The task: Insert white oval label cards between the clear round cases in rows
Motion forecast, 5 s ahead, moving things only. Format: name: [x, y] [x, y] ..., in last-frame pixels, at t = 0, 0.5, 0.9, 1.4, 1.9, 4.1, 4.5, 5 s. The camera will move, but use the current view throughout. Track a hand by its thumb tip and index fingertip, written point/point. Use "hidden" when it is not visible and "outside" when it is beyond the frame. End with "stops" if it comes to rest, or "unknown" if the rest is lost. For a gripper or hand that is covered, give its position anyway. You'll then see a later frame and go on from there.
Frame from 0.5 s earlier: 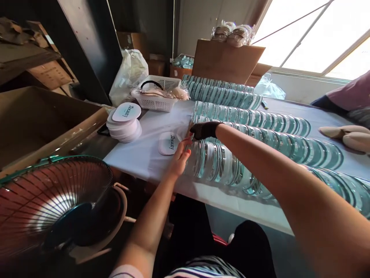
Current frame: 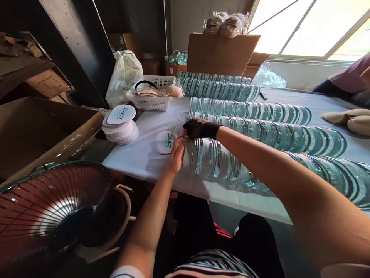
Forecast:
row of clear round cases: [257, 166] [261, 172] [266, 169] [252, 166] [236, 166] [267, 170] stops
left hand: [182, 145]/[185, 140] [184, 144]/[187, 138] [201, 152]/[204, 143] [202, 152]/[200, 151] [202, 149]/[201, 146] [237, 161]/[236, 149] [236, 160]/[236, 149] [248, 170]/[247, 151]
right hand: [190, 134]/[184, 134] [188, 183]/[184, 183] [205, 138]/[199, 135] [192, 135]/[199, 139] unknown

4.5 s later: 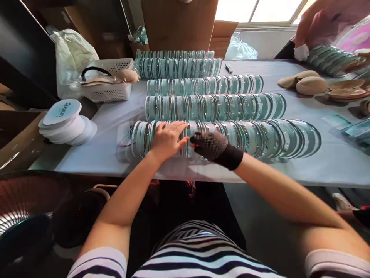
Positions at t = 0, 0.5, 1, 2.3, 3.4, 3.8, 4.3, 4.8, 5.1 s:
row of clear round cases: [217, 139] [216, 140] [216, 141] [208, 138] [214, 140] [216, 141] [221, 143] [208, 141] [212, 140]
left hand: [187, 137]/[189, 126] [198, 144]/[196, 126] [207, 152]/[206, 129] [221, 149]/[225, 130] [239, 150]/[240, 129] [237, 151]/[239, 129] [247, 149]/[249, 127] [257, 151]/[258, 130] [256, 151]/[259, 129]
right hand: [193, 141]/[191, 141] [208, 134]/[204, 130] [208, 122]/[201, 123] [229, 121]/[223, 121] [240, 122]/[231, 123] [245, 122]/[236, 122] [260, 152]/[252, 148] [257, 123]/[246, 123] [274, 139]/[265, 139]

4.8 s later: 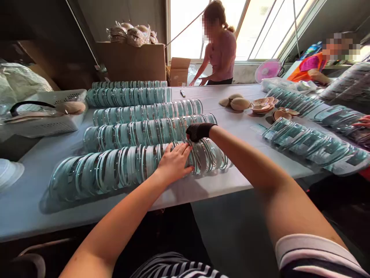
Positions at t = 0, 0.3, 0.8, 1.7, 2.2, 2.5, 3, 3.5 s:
left hand: [193, 165]/[191, 146] [192, 165]/[192, 146] [202, 162]/[200, 141] [210, 160]/[210, 142] [211, 160]/[210, 142] [210, 160]/[210, 141] [211, 160]/[210, 141] [228, 160]/[225, 141]
right hand: [194, 139]/[189, 139] [204, 153]/[200, 153] [214, 147]/[209, 144] [208, 136]/[209, 136] [206, 137]/[200, 138] [211, 137]/[206, 138] [221, 173]/[217, 171] [218, 137]/[212, 137]

